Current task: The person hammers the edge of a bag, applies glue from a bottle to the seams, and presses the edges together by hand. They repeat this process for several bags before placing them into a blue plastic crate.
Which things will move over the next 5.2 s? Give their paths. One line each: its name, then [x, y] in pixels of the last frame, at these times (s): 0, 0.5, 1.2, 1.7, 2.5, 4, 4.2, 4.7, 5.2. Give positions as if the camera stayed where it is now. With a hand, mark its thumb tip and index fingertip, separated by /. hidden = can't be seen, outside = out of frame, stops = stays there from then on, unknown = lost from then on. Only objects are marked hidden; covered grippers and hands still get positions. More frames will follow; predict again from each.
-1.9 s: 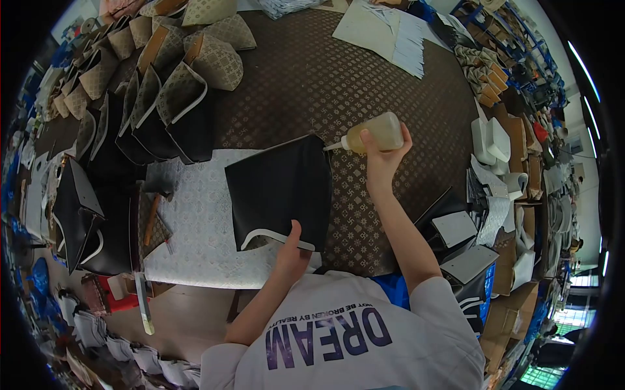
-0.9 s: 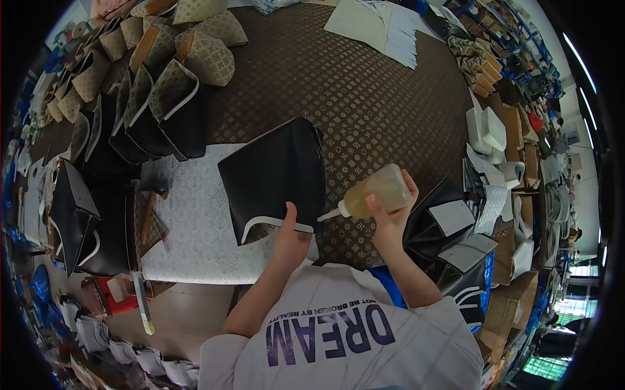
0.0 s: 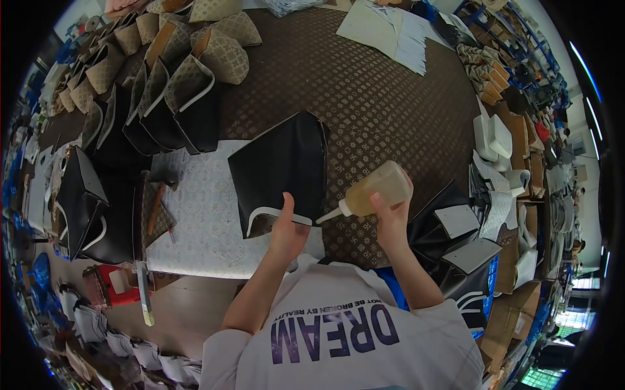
translucent glue squeeze bottle: [376, 191] [375, 127] [376, 184] [429, 125] [377, 112] [374, 198] [378, 182] [365, 159] [429, 219]
black bag with white trim: [280, 175] [280, 181] [281, 177] [275, 178] [283, 207] [280, 184] [279, 187] [281, 191] [241, 94]
left hand: [284, 195]/[303, 189] [282, 205]/[300, 203] [279, 202]/[296, 192] [257, 159]/[255, 140] [299, 153]/[298, 146] [276, 124]/[277, 120] [281, 126]/[282, 123] [286, 130]/[286, 125] [209, 84]/[214, 82]
right hand: [373, 194]/[396, 170] [372, 125]/[401, 118] [387, 177]/[387, 163] [440, 134]/[440, 112] [366, 118]/[409, 85] [357, 207]/[397, 173] [370, 186]/[403, 156] [354, 175]/[390, 124] [443, 217]/[428, 210]

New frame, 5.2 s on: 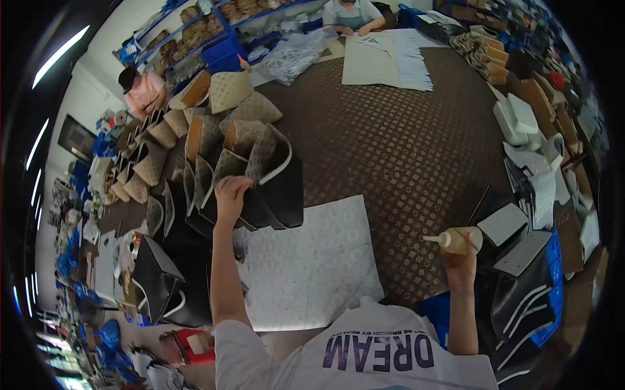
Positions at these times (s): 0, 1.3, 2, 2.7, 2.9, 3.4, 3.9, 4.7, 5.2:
translucent glue squeeze bottle: [460, 240] [456, 288] [443, 277] [472, 266] [489, 256] [464, 233] [407, 222] [458, 186] [435, 197]
black bag with white trim: [274, 179] [284, 191] stops
black bag with white trim: [520, 273] [474, 203] [345, 236] [356, 228] [356, 236] [355, 249] [366, 265] [326, 258] [361, 274]
left hand: [245, 181]/[249, 178] [427, 186]/[428, 181] [350, 269]/[345, 263] [355, 243]/[361, 238] [318, 257]/[338, 237] [321, 276]/[341, 257] [377, 307]/[375, 298] [306, 280]/[318, 265] [374, 296]/[383, 294]
right hand: [471, 234]/[459, 231] [464, 282]/[458, 286] [455, 269]/[443, 272] [485, 262]/[472, 258] [499, 255]/[492, 245] [479, 234]/[463, 220] [422, 221]/[409, 207] [469, 194]/[464, 165] [427, 201]/[450, 172]

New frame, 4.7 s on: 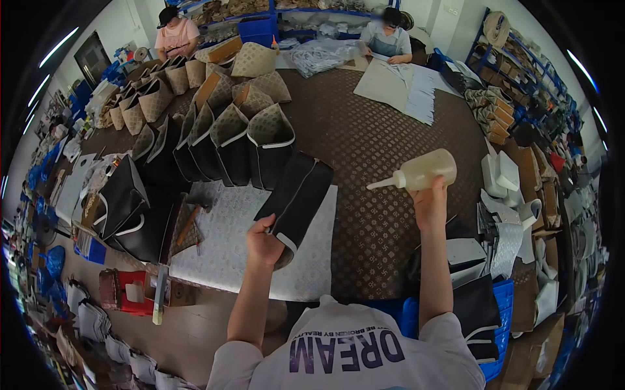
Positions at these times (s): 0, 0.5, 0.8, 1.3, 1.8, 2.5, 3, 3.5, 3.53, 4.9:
translucent glue squeeze bottle: [425, 172] [403, 184] [400, 190] [390, 188] [398, 206] [395, 197] [397, 213] [395, 237] [396, 234] [391, 209]
black bag with white trim: [295, 202] [319, 239] [319, 241] [317, 242] [316, 242] [316, 238] [316, 235] stops
left hand: [270, 217]/[285, 207] [326, 262]/[334, 266] [322, 266]/[333, 270] stops
right hand: [433, 175]/[434, 160] [396, 183]/[422, 170] [394, 188]/[419, 177] [376, 191]/[408, 174] [394, 197]/[407, 195] [391, 191]/[412, 192] [394, 207]/[412, 206] [391, 235]/[413, 222] [391, 234]/[414, 221] [391, 200]/[406, 197]

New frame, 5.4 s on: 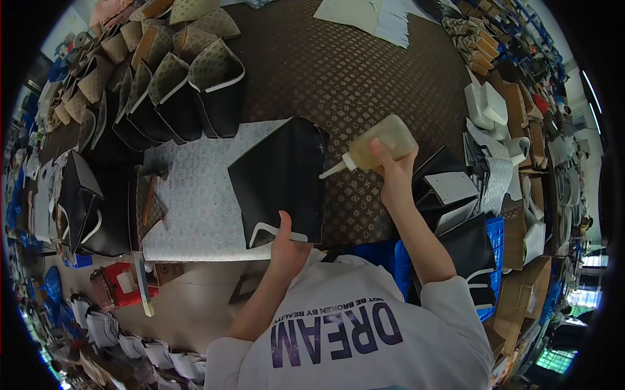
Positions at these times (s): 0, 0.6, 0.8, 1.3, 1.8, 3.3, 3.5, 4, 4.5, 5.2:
translucent glue squeeze bottle: [380, 144] [381, 200] [389, 171] [379, 146] [383, 193] [388, 104] [385, 108] [385, 153] [387, 185] [375, 150]
black bag with white trim: [280, 182] [286, 180] [285, 179] [280, 183] [282, 175] [288, 207] [286, 205] [285, 190] [285, 177] [282, 189]
left hand: [280, 210]/[305, 202] [290, 206]/[314, 198] [288, 207]/[311, 198] [285, 211]/[306, 201] [272, 202]/[302, 185] [304, 151]/[306, 142] [300, 149]/[303, 140] [290, 132]/[293, 124] [276, 121]/[277, 112] [276, 133]/[279, 126]
right hand: [376, 142]/[401, 131] [374, 208]/[407, 172] [380, 179]/[414, 149] [372, 147]/[402, 126] [387, 194]/[395, 165] [380, 107]/[422, 81] [372, 113]/[418, 82] [363, 166]/[417, 127] [363, 194]/[418, 169] [351, 169]/[417, 124]

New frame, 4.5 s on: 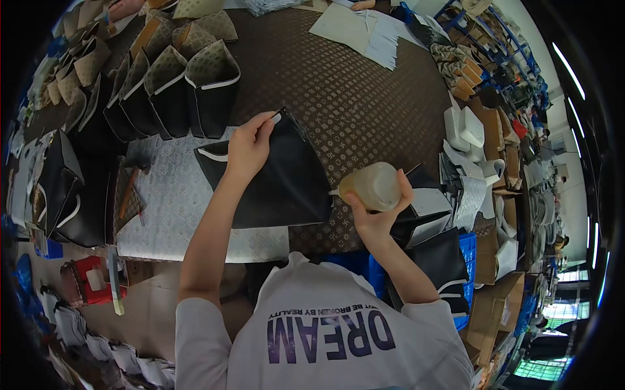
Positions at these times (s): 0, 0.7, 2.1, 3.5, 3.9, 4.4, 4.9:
translucent glue squeeze bottle: [370, 187] [363, 153] [447, 220] [382, 132] [373, 131] [375, 135] [381, 165]
black bag with white trim: [273, 175] [269, 187] [316, 158] [278, 192] [278, 190] [282, 188] [283, 183]
left hand: [271, 122]/[273, 113] [270, 133]/[273, 127] [311, 165]/[288, 171] [292, 238]/[288, 221] [295, 236]/[294, 223] [290, 216]/[308, 220] [297, 211]/[313, 214]
right hand: [347, 196]/[400, 173] [340, 168]/[401, 132] [459, 223]/[453, 214] [372, 131]/[404, 124] [358, 132]/[396, 119] [366, 132]/[396, 124] [377, 160]/[403, 153]

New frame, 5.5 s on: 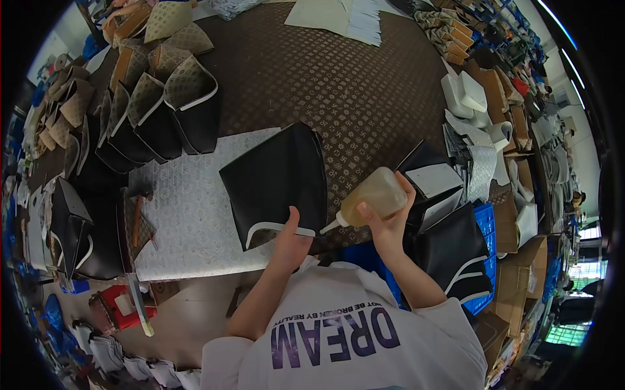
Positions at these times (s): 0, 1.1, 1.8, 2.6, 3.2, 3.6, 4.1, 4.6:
translucent glue squeeze bottle: [372, 199] [355, 126] [382, 186] [363, 110] [338, 111] [328, 130] [324, 104] [319, 139]
black bag with white trim: [276, 187] [266, 192] [263, 177] [262, 216] [254, 216] [251, 214] [250, 215] [244, 209]
left hand: [291, 208]/[309, 204] [269, 217]/[293, 213] [265, 211]/[273, 184] [268, 165]/[269, 158] [258, 163]/[259, 157] [253, 159]/[254, 152] [248, 162]/[250, 155] [235, 150]/[238, 145]
right hand: [361, 205]/[395, 175] [344, 127]/[380, 106] [395, 186]/[387, 164] [356, 114]/[394, 84] [326, 119]/[374, 78] [314, 140]/[355, 89] [312, 112]/[359, 71] [301, 154]/[351, 101]

